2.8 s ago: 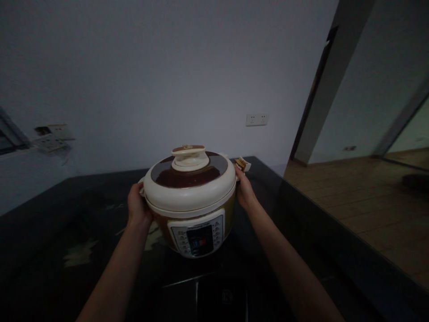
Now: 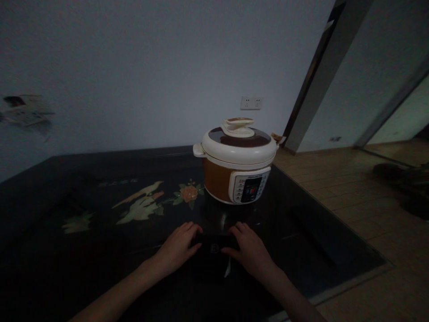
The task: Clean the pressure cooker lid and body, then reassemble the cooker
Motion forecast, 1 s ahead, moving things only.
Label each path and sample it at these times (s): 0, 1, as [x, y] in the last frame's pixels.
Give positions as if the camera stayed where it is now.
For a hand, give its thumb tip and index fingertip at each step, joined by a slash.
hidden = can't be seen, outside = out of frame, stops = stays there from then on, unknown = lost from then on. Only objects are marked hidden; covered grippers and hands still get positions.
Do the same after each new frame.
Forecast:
left hand: [198, 245]/[202, 238] [252, 268]/[264, 245]
right hand: [227, 248]/[227, 239] [268, 238]/[263, 221]

